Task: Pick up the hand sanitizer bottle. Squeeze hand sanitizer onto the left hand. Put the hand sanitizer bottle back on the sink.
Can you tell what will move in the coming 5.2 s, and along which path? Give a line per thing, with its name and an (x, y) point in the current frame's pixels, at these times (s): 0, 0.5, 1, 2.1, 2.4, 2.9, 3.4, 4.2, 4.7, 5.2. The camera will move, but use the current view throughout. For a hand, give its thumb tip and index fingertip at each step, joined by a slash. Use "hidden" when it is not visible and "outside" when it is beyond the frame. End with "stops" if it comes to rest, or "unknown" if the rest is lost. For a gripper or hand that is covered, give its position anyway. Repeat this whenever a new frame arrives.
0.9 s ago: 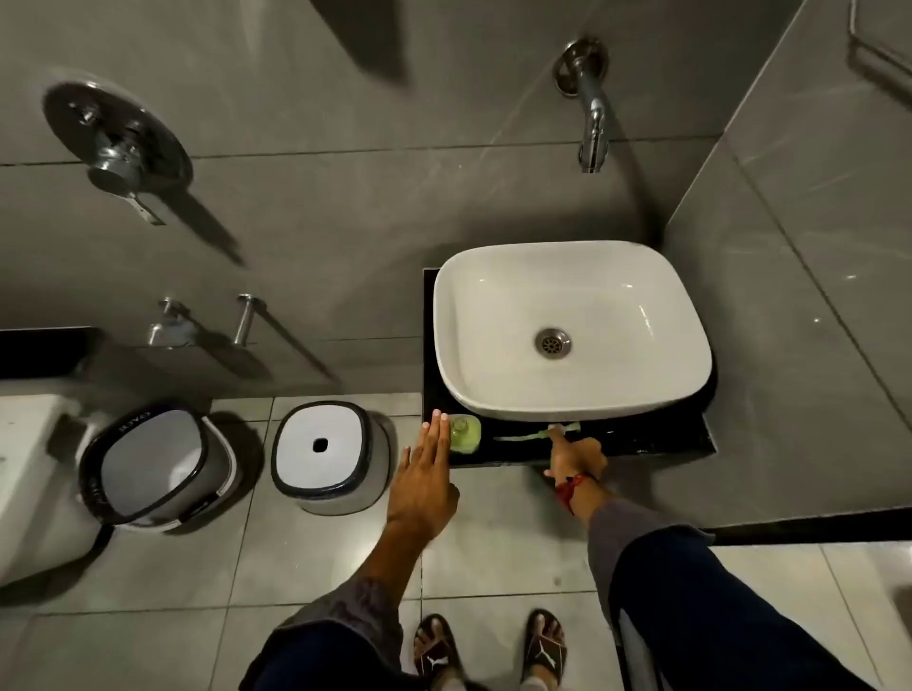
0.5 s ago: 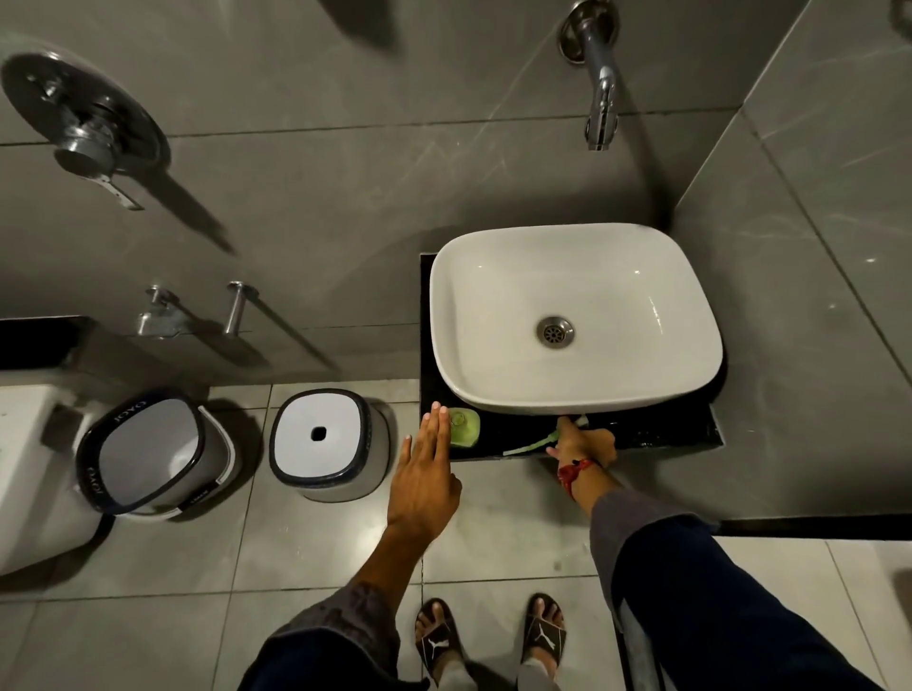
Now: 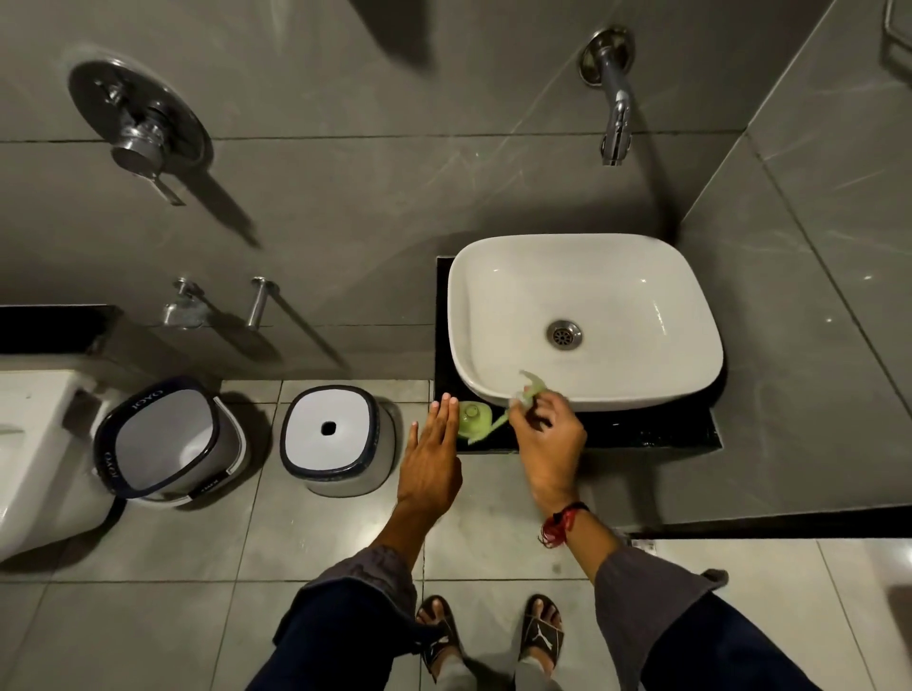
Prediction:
white dispenser pump with dip tube: (523, 398) (484, 385) (472, 407) stops
left hand: (441, 457)/(448, 396) (439, 454)/(448, 396) (443, 453)/(449, 398) (454, 465)/(446, 410) (454, 464)/(446, 410) (452, 465)/(447, 410) (455, 467)/(447, 409) (468, 468)/(450, 407) (466, 468)/(452, 405) (474, 466)/(448, 414)
right hand: (512, 403)/(523, 394) (478, 395)/(484, 378) (464, 414)/(474, 394) (462, 420)/(477, 409) (463, 419)/(475, 412) (461, 418)/(479, 413) (460, 420)/(477, 407) (468, 409)/(465, 391) (479, 420)/(468, 415) (509, 440)/(516, 422)

